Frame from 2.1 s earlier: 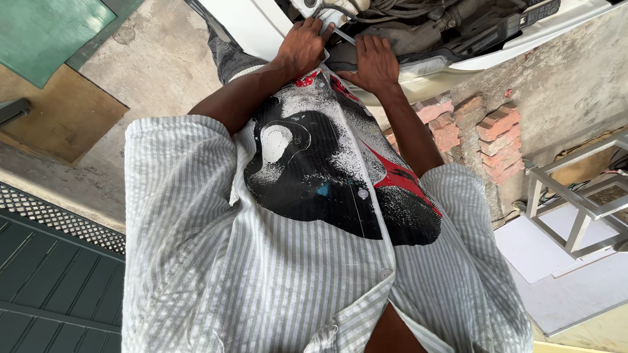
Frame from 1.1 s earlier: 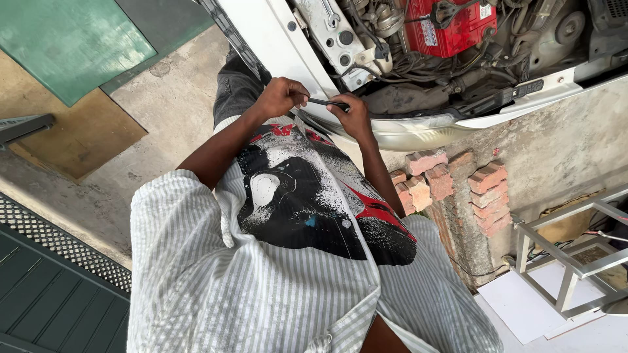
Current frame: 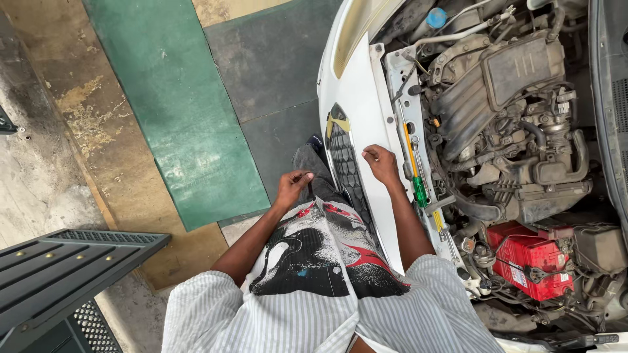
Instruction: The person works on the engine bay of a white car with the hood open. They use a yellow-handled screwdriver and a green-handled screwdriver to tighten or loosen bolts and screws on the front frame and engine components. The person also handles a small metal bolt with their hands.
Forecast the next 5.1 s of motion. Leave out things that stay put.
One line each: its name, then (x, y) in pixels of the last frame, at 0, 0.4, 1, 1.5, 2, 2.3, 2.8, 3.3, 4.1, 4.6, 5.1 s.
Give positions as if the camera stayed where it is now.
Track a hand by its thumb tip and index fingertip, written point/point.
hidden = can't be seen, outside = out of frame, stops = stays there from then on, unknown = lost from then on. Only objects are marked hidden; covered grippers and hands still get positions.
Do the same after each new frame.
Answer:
dark metal wrench: (310, 186) (299, 115) (316, 36) outside outside (414, 7) (414, 28) (415, 32) (413, 26) (401, 13) (427, 14)
left hand: (310, 175)/(311, 174) (305, 102)/(305, 107) outside/(303, 1) outside outside outside (419, 12)/(417, 15) (402, 9)/(410, 13) (400, 4)/(415, 4) stops
right hand: (363, 153)/(365, 150) (396, 68)/(397, 55) (392, 22)/(391, 19) (407, 17)/(407, 14) (423, 18)/(426, 18) (420, 13)/(406, 18) (416, 34)/(417, 35) (419, 45)/(420, 45) (414, 37)/(412, 43) (394, 15)/(391, 25) (437, 22)/(443, 23)

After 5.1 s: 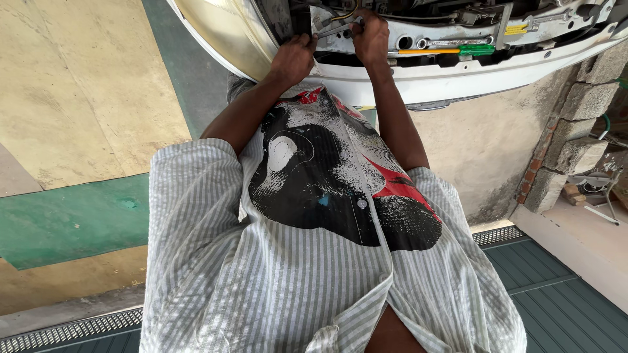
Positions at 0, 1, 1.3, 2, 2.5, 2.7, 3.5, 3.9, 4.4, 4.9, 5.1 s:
dark metal wrench: (336, 29) (338, 31) (338, 41) (338, 27) (323, 56) (334, 43) (329, 37) (345, 18) (320, 40) (342, 21) (327, 43)
left hand: (308, 57)/(313, 36) (308, 61)/(313, 36) (308, 61)/(313, 35) (307, 59)/(314, 33) (311, 55)/(319, 25) (311, 56)/(318, 24) (321, 45)/(328, 7) (319, 46)/(326, 6) (319, 45)/(327, 4) (320, 49)/(325, 10) (320, 48)/(326, 9)
right hand: (352, 24)/(357, 14) (353, 30)/(360, 17) (351, 47)/(360, 45) (354, 21)/(359, 10) (321, 71)/(328, 64) (342, 53)/(344, 49) (330, 48)/(332, 51) (358, 11)/outside (317, 54)/(327, 51) (350, 19)/(361, 14) (323, 50)/(330, 52)

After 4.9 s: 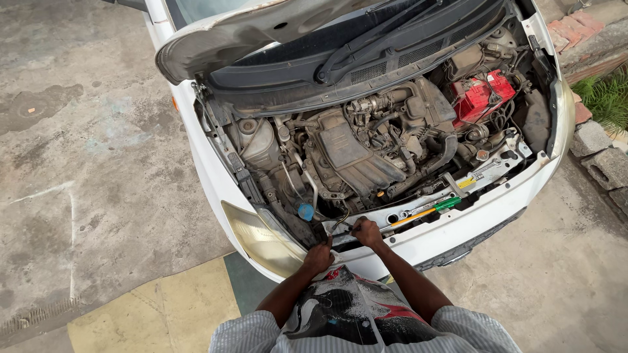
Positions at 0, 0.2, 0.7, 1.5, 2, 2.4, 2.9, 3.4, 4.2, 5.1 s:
dark metal wrench: (342, 233) (338, 250) (341, 231) (341, 237) (332, 254) (335, 240) (329, 255) (336, 230) (335, 233) (332, 239)
left hand: (334, 255)/(330, 231) (334, 254)/(330, 230) (334, 257)/(329, 234) (328, 259)/(325, 236) (326, 261)/(324, 237) stops
right hand: (346, 231)/(353, 226) (336, 255)/(342, 255) (347, 229)/(350, 219) (346, 238)/(347, 233) (335, 269)/(341, 262) (344, 243)/(345, 236) (329, 269)/(334, 258) (346, 232)/(347, 224) (346, 236)/(346, 230) (347, 246)/(335, 237)

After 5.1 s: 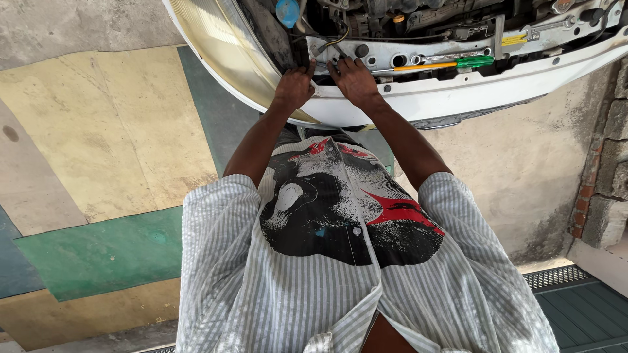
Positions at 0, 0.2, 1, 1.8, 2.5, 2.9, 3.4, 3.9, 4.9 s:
dark metal wrench: (327, 63) (327, 66) (325, 69) (327, 60) (325, 61) (321, 70) (330, 57) (319, 75) (318, 73)
right hand: (344, 76)/(332, 61) (345, 81)/(332, 63) (341, 86)/(332, 65) (348, 66)/(330, 55) (341, 83)/(331, 63) (328, 85)/(326, 66) (343, 71)/(336, 53) (312, 95)/(322, 73) (320, 91)/(322, 79)

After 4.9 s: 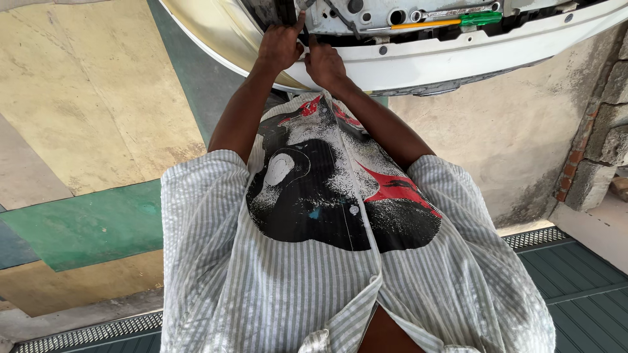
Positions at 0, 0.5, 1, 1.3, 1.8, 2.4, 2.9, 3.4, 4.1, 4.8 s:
dark metal wrench: (310, 35) (319, 26) (314, 32) (319, 18) (310, 44) (319, 29) (315, 43) (319, 37) (329, 58) (349, 81)
left hand: (299, 46)/(302, 11) (301, 46)/(304, 14) (297, 48)/(301, 17) (297, 46)/(300, 14) (298, 51)/(300, 18) (300, 51)/(301, 19) (300, 55)/(301, 19) (303, 56)/(304, 17) (316, 60)/(323, 42) (333, 96)/(337, 86)
right hand: (312, 56)/(314, 42) (335, 40)/(330, 17) (323, 52)/(324, 31) (335, 28)/(333, 15) (311, 59)/(314, 46) (338, 47)/(332, 26) (322, 64)/(323, 51) (322, 51)/(323, 42) (334, 70)/(333, 65) (354, 83)/(356, 74)

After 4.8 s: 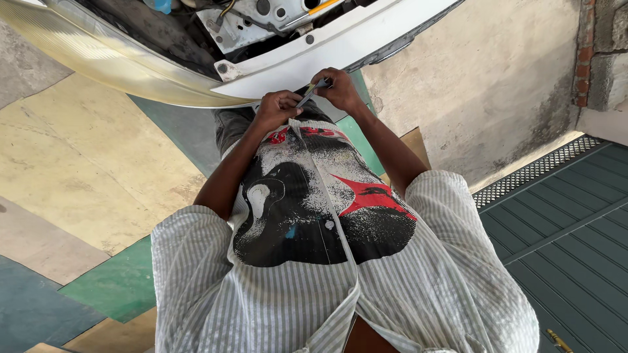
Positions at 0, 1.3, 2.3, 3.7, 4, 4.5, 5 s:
dark metal wrench: (310, 92) (422, 81) outside hidden hidden outside outside
green-handled screwdriver with yellow shaft: (324, 6) (324, 6) (324, 6) (324, 6) (324, 6) outside outside
left hand: (301, 111)/(302, 100) (342, 108)/(339, 102) (390, 41)/(384, 30) (398, 11)/(392, 7) (398, 12)/(392, 7) (394, 13)/(388, 7) (342, 2)/outside
right hand: (315, 93)/(315, 84) (415, 86)/(417, 79) outside outside outside outside outside

